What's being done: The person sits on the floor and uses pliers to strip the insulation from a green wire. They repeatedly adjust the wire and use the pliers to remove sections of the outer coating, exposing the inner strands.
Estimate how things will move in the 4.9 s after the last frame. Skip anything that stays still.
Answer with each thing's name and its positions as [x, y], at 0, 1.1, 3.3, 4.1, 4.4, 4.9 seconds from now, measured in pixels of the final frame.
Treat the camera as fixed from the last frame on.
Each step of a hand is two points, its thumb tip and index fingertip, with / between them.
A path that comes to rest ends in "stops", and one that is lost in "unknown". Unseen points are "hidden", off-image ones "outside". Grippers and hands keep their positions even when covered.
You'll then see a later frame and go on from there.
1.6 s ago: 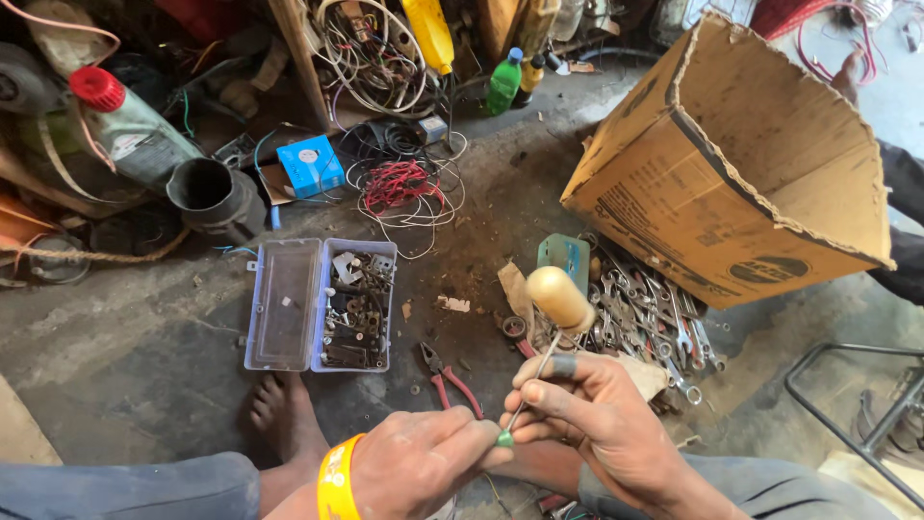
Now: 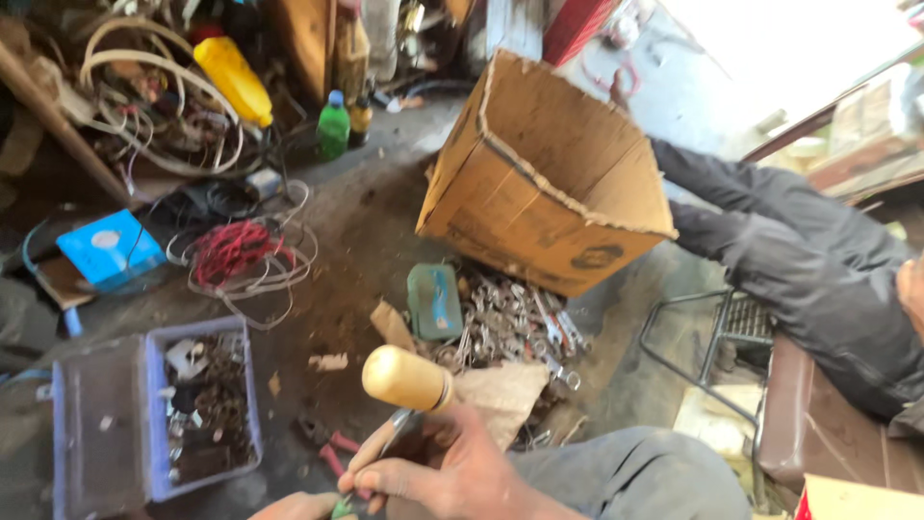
wooden-handled awl: [409, 383] [469, 394] [423, 382] [407, 409] [444, 406] [546, 494]
small green wire connector piece: [344, 507] outside hidden outside outside outside
left hand: outside/[376, 513] outside [352, 491]/[329, 489] outside outside outside
right hand: [373, 479]/[363, 452] [402, 507]/[392, 508] [371, 491]/[356, 485] outside outside outside

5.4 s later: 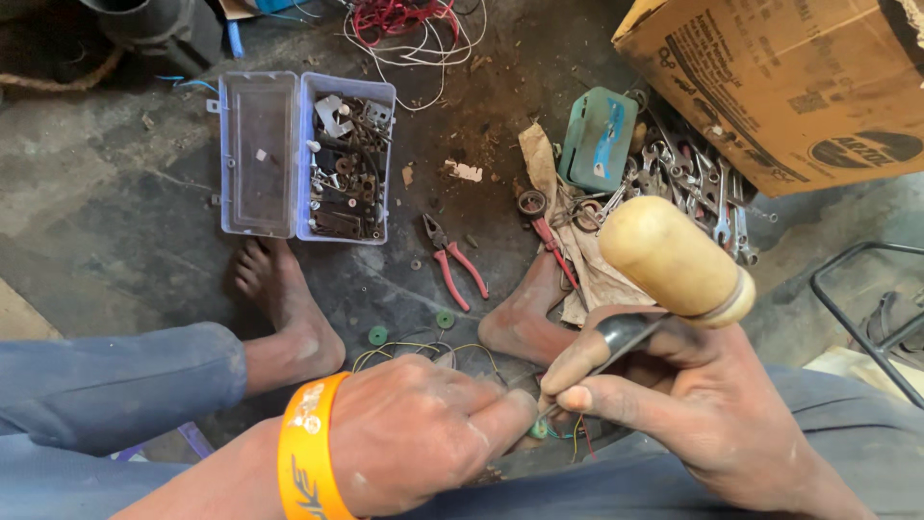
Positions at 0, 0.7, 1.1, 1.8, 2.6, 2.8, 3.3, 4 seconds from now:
wooden-handled awl: [676, 266] [678, 258] [661, 297] [719, 258] [556, 304] [521, 267] [541, 371] [559, 342]
small green wire connector piece: [539, 428] [539, 449] [536, 425] [558, 381] [530, 375] [524, 367] [506, 401] hidden
left hand: [484, 454]/[494, 427] [491, 455]/[528, 421] [517, 452]/[517, 418] [542, 415]/[553, 368] [528, 392]/[526, 363] [513, 387]/[509, 361] [489, 410]/[499, 388] [432, 424]/[455, 397]
right hand: [585, 399]/[571, 383] [615, 405]/[587, 383] [569, 458]/[561, 397] [595, 395]/[589, 357] [612, 314]/[595, 281] [624, 321]/[606, 289] [616, 408]/[597, 394] [633, 417]/[624, 402]

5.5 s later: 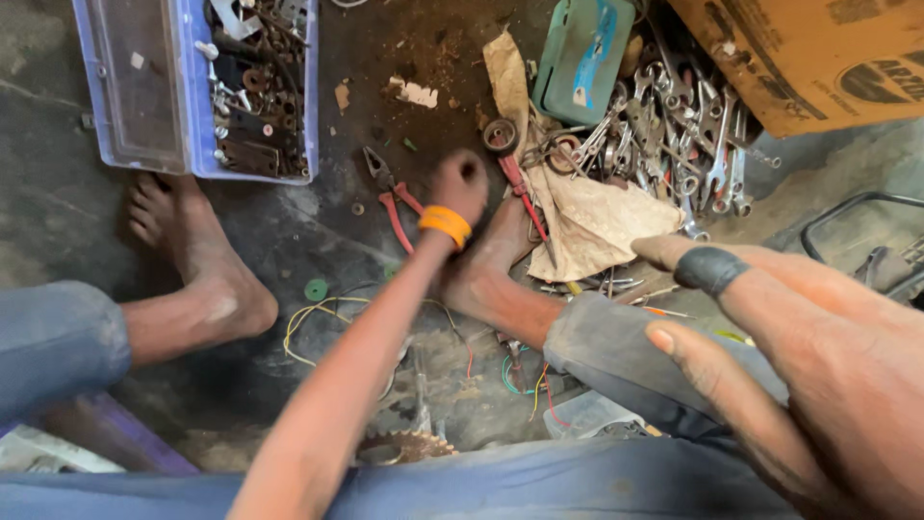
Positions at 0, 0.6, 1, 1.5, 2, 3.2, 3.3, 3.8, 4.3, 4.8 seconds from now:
red-handled pliers: [393, 196] [393, 196] [372, 193] [333, 186] [398, 149] [580, 287] [579, 290] [576, 287] [576, 280] [545, 288]
small green wire connector piece: hidden hidden [460, 203] [445, 326] [428, 320] [388, 266] [390, 267] [397, 240] [405, 237] [404, 238]
left hand: [491, 142]/[492, 142] [440, 168]/[446, 150] [442, 216]/[446, 191] [410, 341]/[444, 344] [407, 315]/[442, 331] [389, 250]/[377, 273] [391, 250]/[378, 276] [394, 258]/[390, 259] [394, 266]/[393, 241] [391, 263]/[409, 257]
right hand: [677, 338]/[664, 245] [604, 322]/[640, 291] [465, 260]/[471, 249] [435, 266]/[463, 249] [374, 180]/[388, 201] [595, 353]/[599, 285] [595, 356]/[599, 284] [586, 351]/[582, 289] [597, 348]/[598, 276] [557, 351]/[549, 258]

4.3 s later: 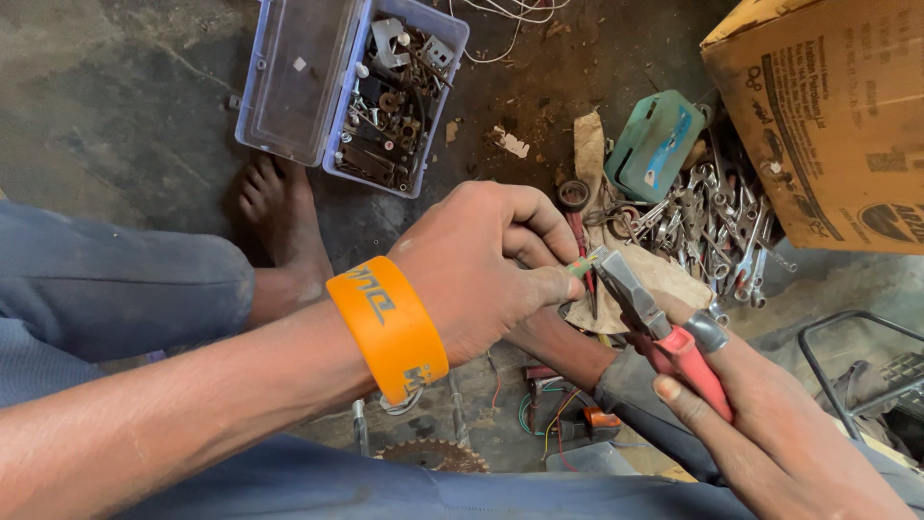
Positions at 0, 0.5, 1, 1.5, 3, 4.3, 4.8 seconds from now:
red-handled pliers: [658, 332] [649, 333] [633, 332] [634, 352] [639, 303] [585, 382] [539, 391]
small green wire connector piece: [582, 267] [583, 268] [584, 261] [599, 281] [592, 317] [593, 322] [594, 344]
left hand: [571, 288]/[565, 268] [573, 285]/[577, 283] [583, 278]/[584, 285] [605, 306]/[570, 336] [570, 333]/[570, 316] [579, 359]/[555, 343] [568, 399]/[560, 356]
right hand: [672, 394]/[672, 333] [656, 387]/[654, 308] [615, 382]/[623, 336] [618, 397]/[612, 369] [650, 349]/[648, 331] [585, 396]/[547, 383] [504, 348]/[465, 324]

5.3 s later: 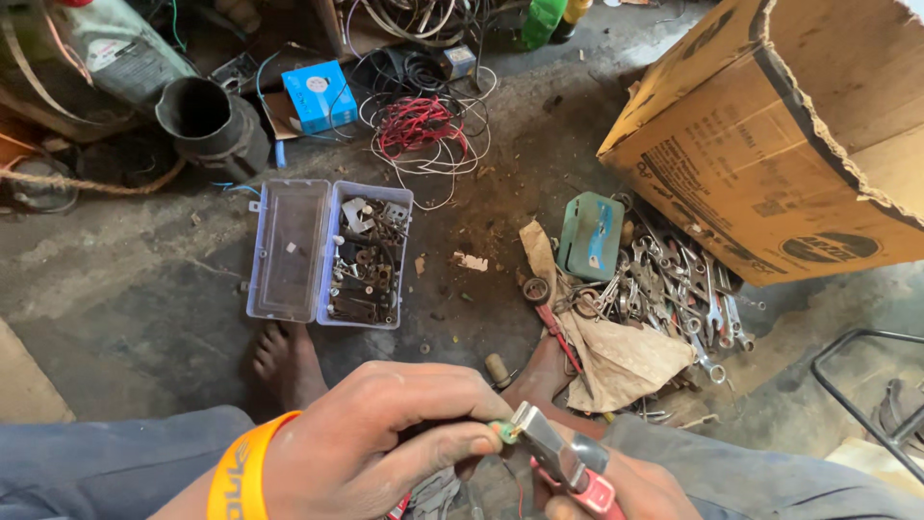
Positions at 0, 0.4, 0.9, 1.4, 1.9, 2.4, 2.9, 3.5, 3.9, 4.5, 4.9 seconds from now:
red-handled pliers: [572, 474] [579, 475] [582, 467] [578, 439] [588, 436] [587, 444] [586, 449] [582, 457] [584, 444] [586, 444] [587, 451]
small green wire connector piece: [508, 432] [514, 431] [516, 419] [512, 405] [512, 394] [506, 394] [504, 394] [512, 395] [507, 395] [501, 387] [500, 389]
left hand: [489, 450]/[501, 437] [495, 448]/[513, 430] [500, 436]/[509, 415] [502, 424]/[489, 428] [503, 413]/[520, 417] [500, 419]/[506, 408] [505, 417]/[505, 399] [496, 399]/[490, 443] [490, 382]/[482, 436] [499, 406]/[505, 394] [499, 407]/[510, 408]
right hand: [566, 503]/[553, 447] [568, 495]/[544, 419] [565, 499]/[550, 422] [584, 469]/[568, 386] [577, 476]/[565, 411] [576, 482]/[564, 410] [573, 482]/[561, 408] [571, 474]/[558, 402] [603, 452]/[571, 384] [577, 492]/[559, 438] [580, 503]/[557, 437]

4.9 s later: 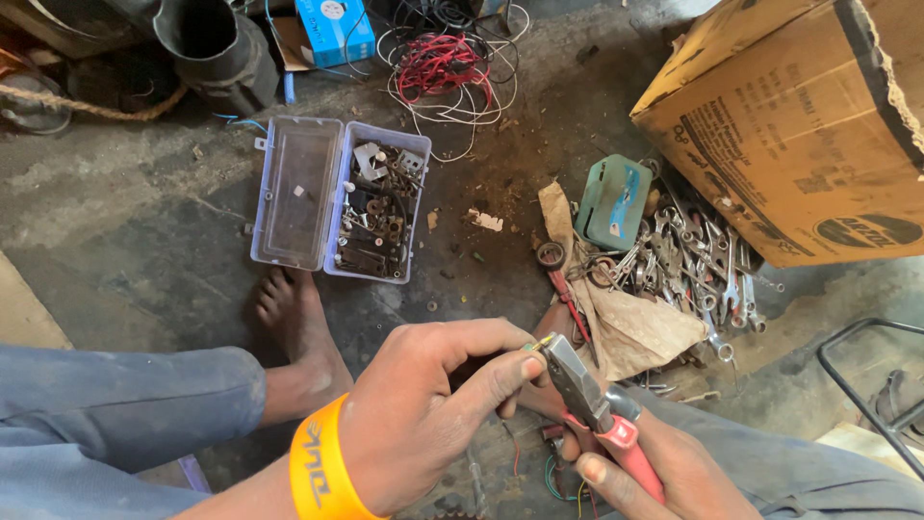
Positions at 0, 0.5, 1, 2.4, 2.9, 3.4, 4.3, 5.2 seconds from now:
left hand: [531, 367]/[540, 369] [532, 364]/[538, 363] [537, 371]/[545, 373] [523, 349]/[513, 411] [522, 348]/[542, 386] [533, 370]/[553, 390] [521, 359]/[515, 412] [529, 361]/[549, 398]
right hand: [590, 466]/[570, 400] [586, 457]/[570, 383] [575, 460]/[570, 384] [592, 433]/[585, 357] [580, 445]/[570, 378] [579, 440]/[576, 362] [579, 445]/[575, 372] [589, 430]/[584, 357]

